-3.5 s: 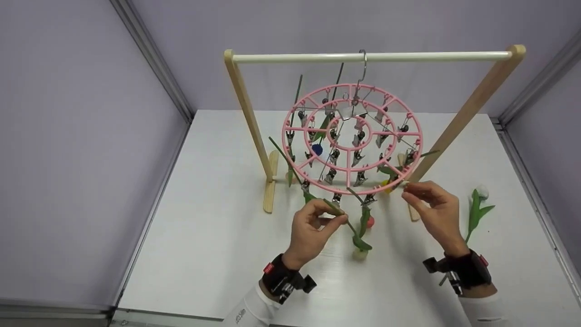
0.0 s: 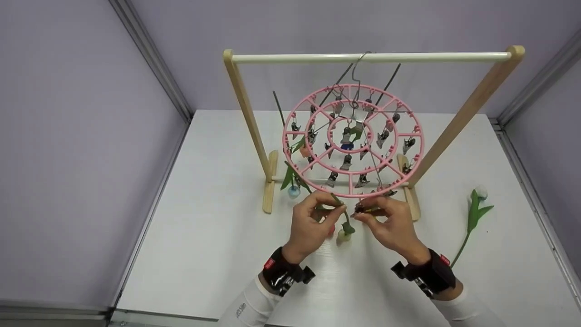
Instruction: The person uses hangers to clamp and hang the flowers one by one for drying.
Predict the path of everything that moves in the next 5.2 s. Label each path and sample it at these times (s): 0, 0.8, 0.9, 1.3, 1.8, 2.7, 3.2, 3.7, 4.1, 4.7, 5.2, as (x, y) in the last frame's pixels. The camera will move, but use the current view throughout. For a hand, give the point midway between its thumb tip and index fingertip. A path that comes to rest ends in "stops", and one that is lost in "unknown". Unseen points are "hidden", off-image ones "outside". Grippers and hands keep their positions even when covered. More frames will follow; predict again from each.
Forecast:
white tulip: (471, 228) (471, 228) (471, 228) (471, 228) (471, 228) (471, 228) (471, 228) (471, 228) (464, 238) (462, 242) (460, 240)
left hand: (343, 205) (344, 201) (344, 200) (342, 201) (341, 203) (335, 213) (330, 216) (326, 219) stops
right hand: (356, 210) (355, 207) (355, 206) (352, 207) (353, 207) (369, 216) (408, 217) (446, 228) (464, 241) (463, 253) (461, 247)

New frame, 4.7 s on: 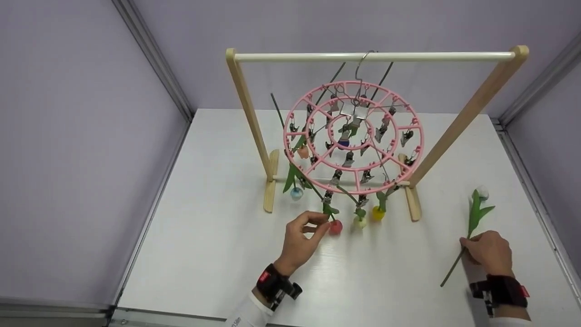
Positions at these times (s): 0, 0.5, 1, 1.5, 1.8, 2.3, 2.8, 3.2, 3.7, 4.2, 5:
white tulip: (471, 228) (470, 226) (469, 223) (462, 221) (440, 224) (386, 236) (346, 235) (349, 232) (338, 225) (346, 228) (346, 248)
left hand: (330, 219) (329, 218) (327, 218) (332, 221) (335, 223) (344, 227) (348, 229) (349, 229) (337, 218) (339, 221) (373, 244)
right hand: (464, 242) (462, 236) (461, 233) (451, 229) (430, 228) (385, 237) (356, 238) (351, 238) (363, 240) (369, 243) (381, 237)

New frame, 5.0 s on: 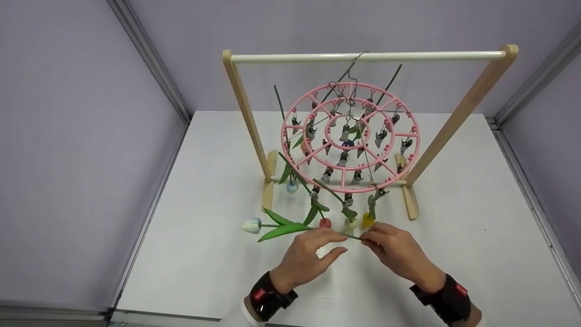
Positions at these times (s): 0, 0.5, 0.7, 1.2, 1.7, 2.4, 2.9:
white tulip: (299, 228) (296, 235) (301, 237) (307, 239) (307, 242) (306, 247) (344, 234)
left hand: (348, 243) (352, 234) (354, 233) (361, 233) (360, 230) (364, 230) (369, 223)
right hand: (363, 241) (367, 237) (367, 236) (369, 235) (393, 211) (403, 169) (395, 173)

